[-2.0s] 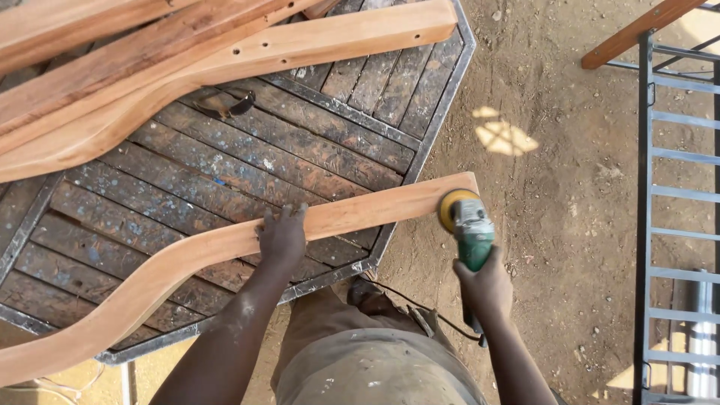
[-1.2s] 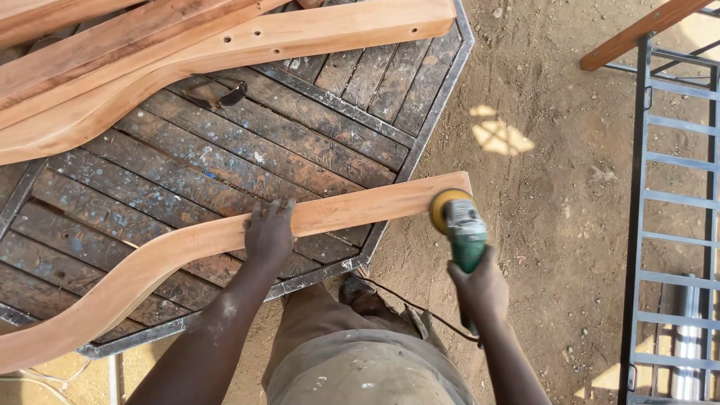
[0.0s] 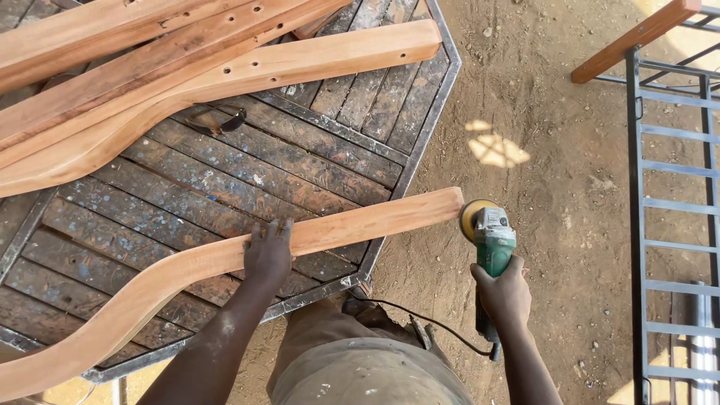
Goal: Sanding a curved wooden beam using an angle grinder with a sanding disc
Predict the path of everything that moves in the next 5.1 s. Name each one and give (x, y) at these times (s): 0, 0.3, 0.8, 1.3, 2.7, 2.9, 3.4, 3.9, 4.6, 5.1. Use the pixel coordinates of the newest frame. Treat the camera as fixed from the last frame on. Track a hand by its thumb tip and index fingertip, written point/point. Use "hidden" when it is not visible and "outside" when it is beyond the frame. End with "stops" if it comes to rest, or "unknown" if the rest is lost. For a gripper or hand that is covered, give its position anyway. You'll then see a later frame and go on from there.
green angle grinder with yellow sanding disc: (493, 252) (402, 261) (503, 251) (386, 266) (497, 246) (468, 249) (440, 244) (462, 247) (494, 235) (387, 257)
curved wooden beam: (108, 328) (108, 329) (112, 327) (116, 322) (113, 323) (111, 326) (116, 324) (114, 320) (118, 316) (112, 324)
right hand: (473, 267)/(502, 267) (405, 291)/(425, 268) (482, 268)/(513, 267) (395, 299)/(408, 271) (477, 261)/(505, 264) (447, 270)/(474, 267) (429, 270)/(453, 256) (446, 267)/(472, 263) (478, 253)/(505, 255) (391, 289)/(408, 268)

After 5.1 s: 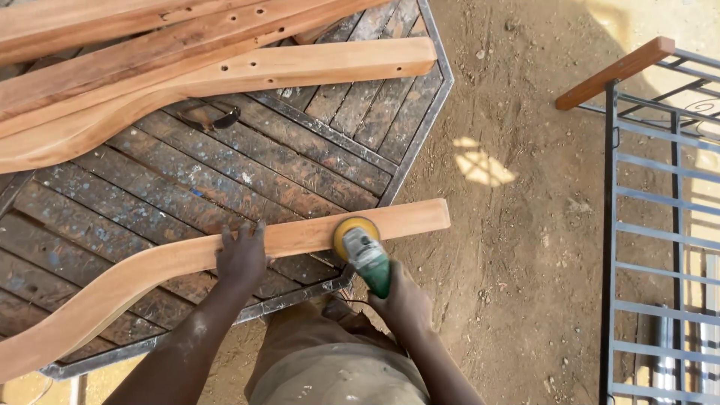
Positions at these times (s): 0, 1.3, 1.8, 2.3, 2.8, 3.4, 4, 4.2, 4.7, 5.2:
green angle grinder with yellow sanding disc: (370, 263) (413, 239) (443, 250) (458, 249) (396, 250) (448, 248) (205, 286) (286, 255) (328, 258) (323, 265)
curved wooden beam: (79, 317) (75, 320) (80, 318) (78, 318) (77, 322) (61, 332) (52, 337) (52, 335) (53, 330) (58, 334)
left hand: (268, 261)/(258, 223) (268, 257)/(259, 227) (270, 261)/(260, 224) (269, 257)/(259, 226) (271, 257)/(256, 222) (144, 306)/(152, 266) (113, 313)/(96, 275) stops
right hand: (372, 295)/(390, 276) (401, 264)/(428, 249) (423, 269)/(448, 268) (438, 264)/(467, 256) (385, 277)/(411, 260) (427, 262)/(457, 262) (215, 319)/(233, 284) (273, 288)/(302, 277) (308, 286)/(341, 278) (306, 292)/(337, 285)

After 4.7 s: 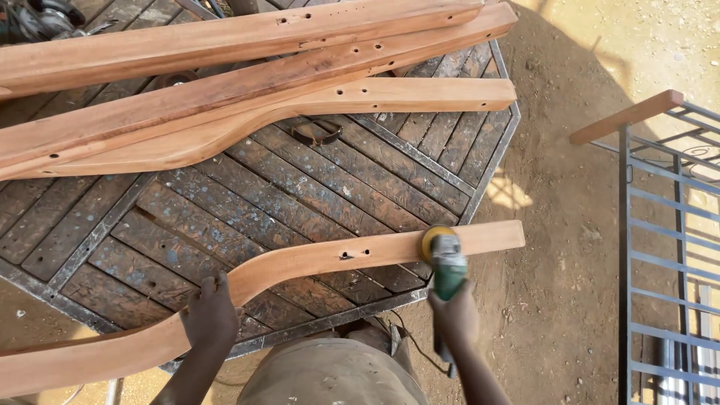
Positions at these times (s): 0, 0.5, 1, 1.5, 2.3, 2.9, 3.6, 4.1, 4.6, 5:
green angle grinder with yellow sanding disc: (448, 271) (446, 278) (433, 272) (483, 279) (439, 288) (405, 289) (468, 295) (379, 288) (417, 295) (383, 282)
curved wooden beam: (189, 326) (192, 330) (198, 326) (193, 327) (193, 324) (190, 329) (186, 335) (176, 338) stops
left hand: (240, 311)/(223, 275) (238, 313)/(221, 278) (247, 303)/(236, 264) (295, 278)/(280, 275) (294, 279)/(262, 262) (282, 289)/(264, 266) (267, 295)/(245, 280) (238, 316)/(201, 302) (237, 318)/(199, 302) (222, 317)/(197, 303)
right hand: (432, 295)/(458, 289) (432, 301)/(457, 296) (418, 299)/(445, 287) (464, 298)/(489, 297) (428, 315)/(450, 305) (397, 323)/(419, 310) (445, 308)/(471, 311) (372, 323)/(394, 309) (399, 320)/(425, 316) (379, 317)/(402, 293)

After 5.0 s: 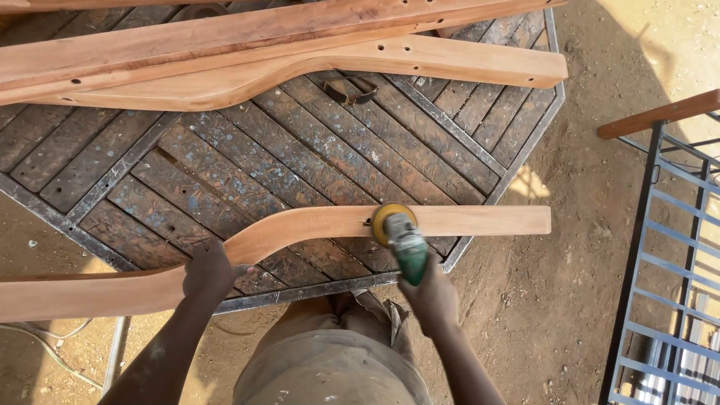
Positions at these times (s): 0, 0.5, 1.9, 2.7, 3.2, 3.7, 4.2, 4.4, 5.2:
green angle grinder with yellow sanding disc: (408, 249) (561, 240) (244, 258) (292, 261) (366, 255) (282, 246) (386, 271) (418, 288) (410, 270)
curved wooden beam: (193, 280) (195, 280) (182, 284) (183, 288) (179, 286) (183, 285) (180, 287) (190, 283) (187, 287)
left hand: (241, 266)/(217, 250) (248, 267)/(215, 253) (181, 307)/(151, 284) (159, 301)/(147, 286) (172, 309)/(145, 288) (176, 307)/(145, 285) (158, 316)/(118, 302) (171, 312)/(123, 297) (159, 315)/(117, 305)
right hand: (402, 282)/(427, 262) (533, 246)/(565, 253) (247, 297)/(271, 269) (278, 295)/(310, 277) (336, 285)/(372, 277) (271, 288)/(302, 272) (356, 293)/(398, 289) (390, 298)/(426, 303) (380, 285)/(415, 284)

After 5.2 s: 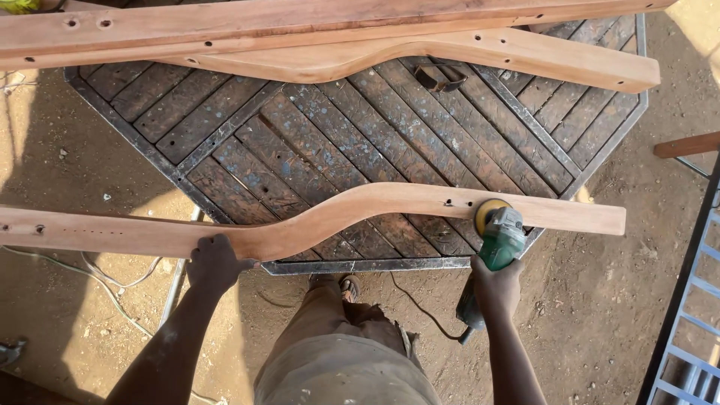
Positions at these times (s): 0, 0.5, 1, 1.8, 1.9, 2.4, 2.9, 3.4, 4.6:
green angle grinder with yellow sanding disc: (499, 247) (399, 232) (459, 246) (510, 254) (476, 243) (359, 229) (427, 221) (425, 218) (428, 227)
left hand: (258, 261)/(222, 247) (258, 260)/(221, 244) (259, 260)/(220, 241) (256, 256)/(220, 239) (251, 253)/(222, 240) (190, 261)/(152, 251) (189, 261)/(154, 247) (193, 247)/(156, 247) (185, 264)/(153, 237)
right hand: (468, 259)/(502, 262) (394, 269)/(421, 248) (434, 267)/(465, 263) (478, 257)/(519, 267) (444, 256)/(484, 257) (349, 264)/(380, 246) (399, 239)/(436, 239) (405, 244)/(440, 234) (404, 252)/(439, 243)

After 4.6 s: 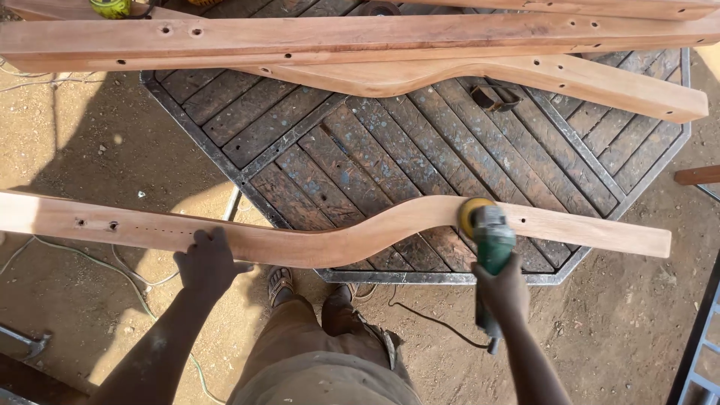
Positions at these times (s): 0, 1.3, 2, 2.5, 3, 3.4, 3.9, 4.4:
green angle grinder with yellow sanding disc: (492, 245) (508, 233) (535, 237) (582, 234) (496, 251) (514, 238) (558, 227) (444, 238)
curved wooden beam: (338, 246) (452, 222) (458, 224) (453, 224) (448, 222) (457, 223) stops
left hand: (247, 269)/(220, 241) (326, 211)/(294, 195) (326, 211)/(293, 193) (323, 215)/(289, 195) (325, 214)/(291, 195) (326, 210)/(292, 190) (326, 211)/(293, 190) (311, 211)/(291, 197)
right hand: (467, 268)/(500, 261) (498, 264)/(523, 247) (517, 263)/(547, 253) (558, 252)/(588, 253) (489, 281)/(514, 266) (497, 264)/(524, 254) (530, 244)/(565, 242) (442, 272)/(465, 252)

